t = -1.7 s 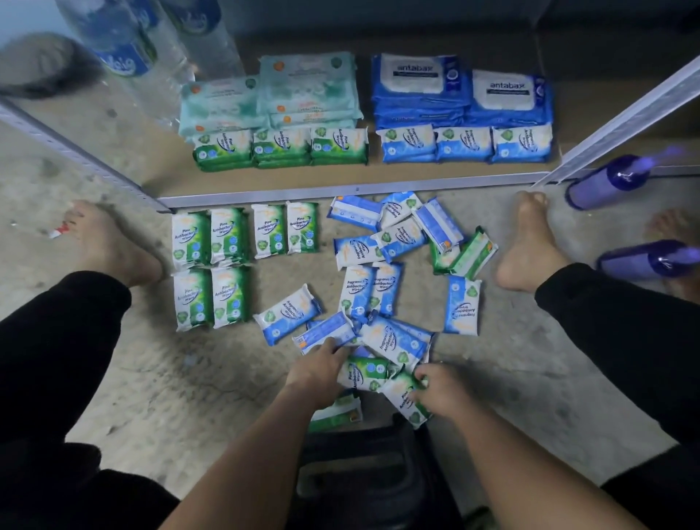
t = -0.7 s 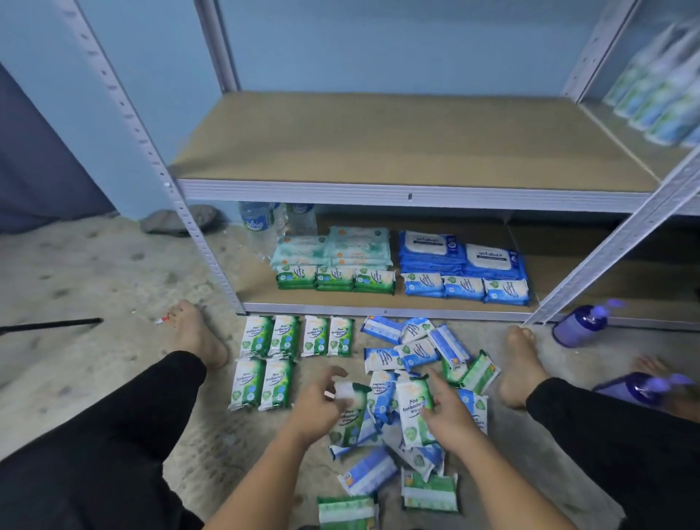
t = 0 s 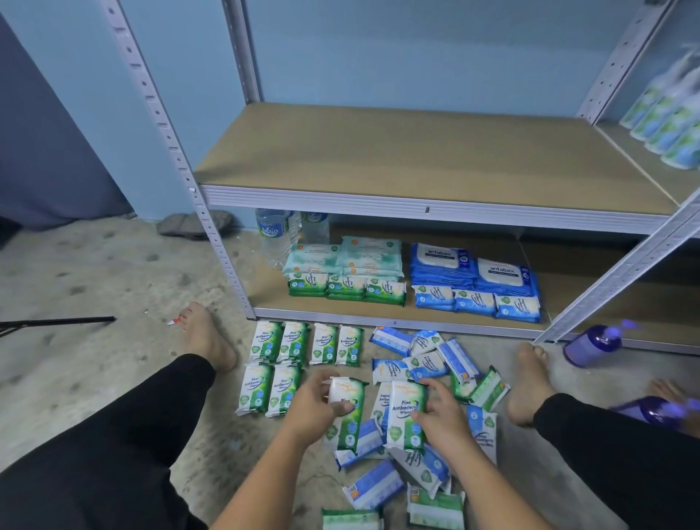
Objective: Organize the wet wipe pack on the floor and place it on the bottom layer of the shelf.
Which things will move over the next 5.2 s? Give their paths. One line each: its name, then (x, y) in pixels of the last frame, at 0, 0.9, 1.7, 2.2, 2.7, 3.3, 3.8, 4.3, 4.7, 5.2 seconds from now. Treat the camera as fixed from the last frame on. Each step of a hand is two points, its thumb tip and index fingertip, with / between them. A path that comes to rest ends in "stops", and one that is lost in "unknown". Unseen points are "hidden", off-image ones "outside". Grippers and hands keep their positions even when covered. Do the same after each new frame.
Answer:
green wet wipe pack: (346, 413) (325, 332) (326, 338) stops
green wet wipe pack: (407, 415) (370, 344) (350, 342) stops
green wet wipe pack: (352, 520) (352, 520) (352, 520) (352, 520) (362, 529) (365, 509) (361, 479) (366, 469) (357, 408) (338, 395)
green wet wipe pack: (436, 508) (436, 508) (436, 508) (436, 508) (436, 508) (425, 508) (425, 504) (433, 487) (413, 413) (407, 406)
left hand: (350, 407)/(341, 378) (329, 321)/(316, 307) (327, 330)/(315, 316) (351, 408)/(361, 405) (348, 523)/(359, 501) (351, 495)/(357, 486) (359, 494)/(356, 455) (363, 486)/(354, 467) (356, 409)/(365, 391) (344, 384)/(332, 359)
right hand: (411, 419)/(415, 384) (371, 341)/(385, 325) (357, 337)/(362, 333) (429, 419)/(423, 413) (443, 516)/(433, 489) outside/(432, 479) (448, 516)/(432, 474) (430, 498)/(435, 487) (424, 412)/(408, 404) (403, 403)/(416, 361)

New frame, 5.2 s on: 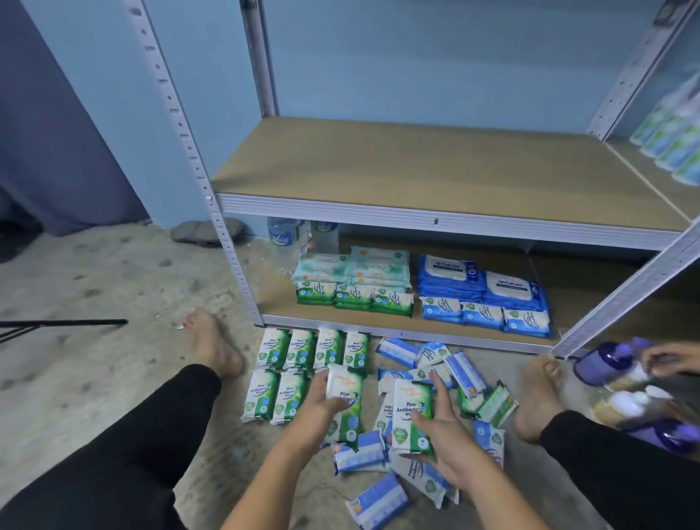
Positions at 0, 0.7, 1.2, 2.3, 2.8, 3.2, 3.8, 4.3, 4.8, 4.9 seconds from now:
green wet wipe pack: (343, 403) (297, 397) (322, 384) (325, 393) stops
green wet wipe pack: (413, 416) (338, 431) (349, 417) (355, 408) stops
green wet wipe pack: (470, 403) (470, 403) (470, 403) (470, 403) (470, 403) (470, 403) (464, 389) (459, 376) (445, 384) (441, 379)
green wet wipe pack: (498, 404) (498, 404) (498, 404) (498, 404) (498, 404) (498, 404) (492, 407) (495, 407) (492, 388) (486, 386)
left hand: (350, 392)/(339, 367) (298, 393)/(296, 376) (324, 381)/(323, 362) (318, 388)/(319, 373) (323, 390)/(322, 377) (404, 390)/(414, 386) (478, 396)/(463, 392) (462, 388)/(457, 388) (437, 378)/(435, 364) (438, 374)/(434, 361)
right hand: (409, 414)/(422, 372) (335, 426)/(340, 398) (348, 406)/(355, 387) (356, 403)/(363, 377) (360, 396)/(370, 376) (465, 408)/(461, 401) (493, 384)/(508, 399) (499, 394)/(500, 397) (486, 407)/(495, 387) (488, 405)/(489, 382)

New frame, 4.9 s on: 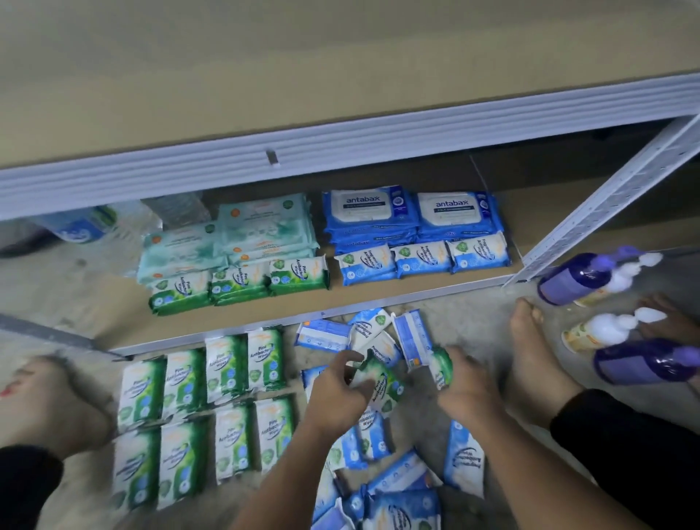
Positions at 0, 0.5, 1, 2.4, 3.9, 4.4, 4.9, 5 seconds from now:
green wet wipe pack: (377, 382) (296, 453) (219, 516) (230, 438) stops
green wet wipe pack: (440, 367) (380, 439) (338, 495) (270, 429) (266, 412) stops
blue wet wipe pack: (324, 335) (324, 335) (324, 335) (324, 335) (324, 335) (335, 338) (349, 351) (353, 357)
blue wet wipe pack: (370, 326) (370, 326) (370, 326) (370, 326) (370, 326) (370, 326) (379, 352) (383, 360)
left hand: (371, 381)/(364, 359) (284, 417)/(276, 397) (229, 507)/(216, 443) (221, 438)/(215, 396) (310, 411)/(294, 372) (324, 349)/(320, 315) (332, 371)/(339, 330) (336, 378)/(344, 335)
right hand: (446, 394)/(443, 355) (396, 448)/(376, 383) (343, 499)/(320, 442) (275, 433)/(273, 395) (422, 412)/(409, 386) (387, 348)/(372, 311) (385, 385)/(381, 331) (386, 393)/(385, 339)

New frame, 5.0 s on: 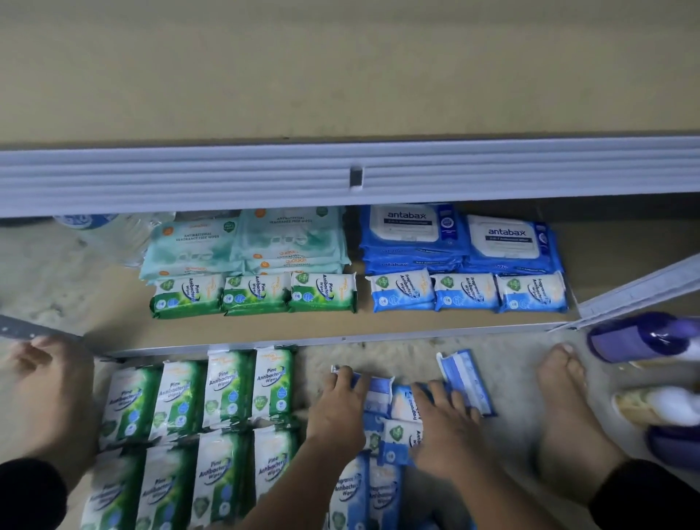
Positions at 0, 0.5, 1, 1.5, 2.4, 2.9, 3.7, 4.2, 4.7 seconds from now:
blue wet wipe pack: (372, 392) (378, 401) (364, 370) (363, 389) (372, 381) stops
blue wet wipe pack: (407, 402) (417, 425) (424, 393) (422, 386) (418, 380) stops
blue wet wipe pack: (371, 435) (371, 435) (371, 435) (371, 435) (371, 435) (371, 435) (368, 450) (364, 462) outside
blue wet wipe pack: (400, 441) (400, 441) (400, 441) (400, 441) (400, 441) (400, 441) (421, 471) (453, 488) outside
left hand: (352, 418)/(365, 368) (383, 412)/(376, 373) (361, 355)/(375, 354) (358, 400)/(362, 377) (372, 373)/(362, 361) (369, 367)/(355, 370) (345, 462)/(355, 408) (340, 466)/(351, 447) outside/(315, 494)
right hand: (409, 446)/(413, 379) (436, 459)/(422, 396) (430, 405)/(433, 400) (423, 392)/(430, 352) (419, 386)/(428, 347) (420, 379)/(428, 339) (445, 511)/(436, 443) (468, 507)/(465, 473) outside/(528, 485)

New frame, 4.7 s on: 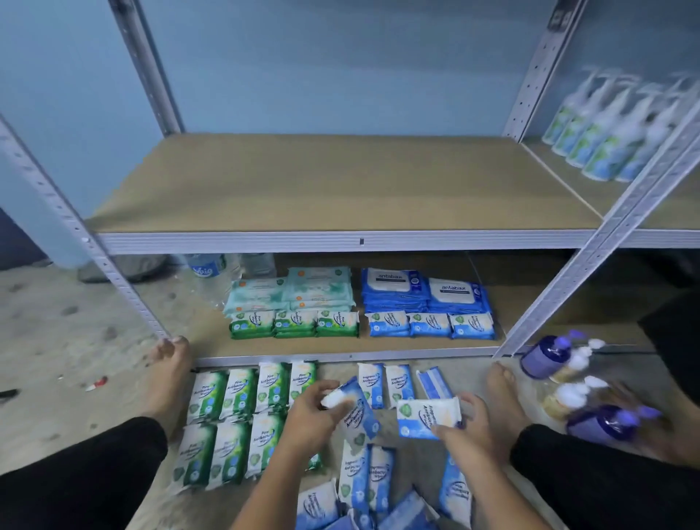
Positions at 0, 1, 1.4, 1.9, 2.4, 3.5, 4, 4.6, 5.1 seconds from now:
blue wet wipe pack: (353, 412) (370, 394) (374, 376) (371, 382) stops
blue wet wipe pack: (428, 417) (425, 398) (411, 384) (401, 384) stops
blue wet wipe pack: (354, 474) (354, 474) (354, 474) (354, 474) (354, 474) (370, 468) (370, 456) (372, 436) (372, 439)
blue wet wipe pack: (381, 478) (381, 478) (381, 478) (381, 478) (381, 478) (396, 468) (448, 460) (423, 449) (404, 440)
left hand: (353, 400)/(342, 385) (371, 395)/(364, 366) (376, 376)/(372, 355) (371, 379)/(364, 354) (357, 394)/(349, 385) (370, 463)/(363, 458) (373, 445)/(365, 422) (372, 426)/(371, 405) (370, 430)/(364, 404)
right hand: (431, 435)/(452, 400) (430, 397)/(435, 380) (414, 381)/(416, 366) (407, 376)/(410, 359) (416, 390)/(421, 376) (398, 457)/(396, 458) (461, 448)/(454, 429) (429, 438)/(424, 420) (410, 430)/(409, 414)

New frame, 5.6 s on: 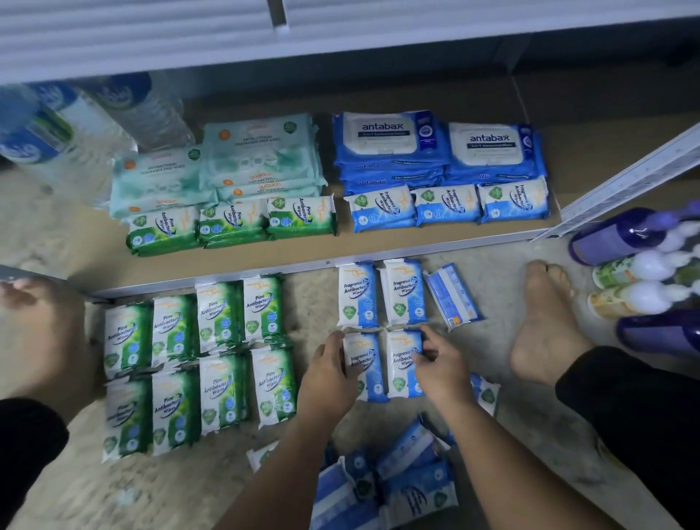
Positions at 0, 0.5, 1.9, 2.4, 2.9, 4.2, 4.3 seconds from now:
blue wet wipe pack: (338, 488) (338, 488) (325, 487) (344, 498) (316, 505) (367, 387) (368, 378)
blue wet wipe pack: (420, 494) (420, 494) (405, 498) (442, 463) (451, 453) (425, 387) (421, 378)
left hand: (361, 362)/(343, 330) (328, 433)/(322, 419) (331, 518)/(315, 467) outside/(341, 469) outside/(318, 481) (366, 388)/(357, 346) (365, 380)/(360, 341)
right hand: (416, 355)/(420, 324) (432, 409)/(418, 386) (427, 529)/(411, 473) (424, 501)/(435, 462) (451, 465)/(459, 436) (428, 387)/(440, 351) (425, 378)/(434, 344)

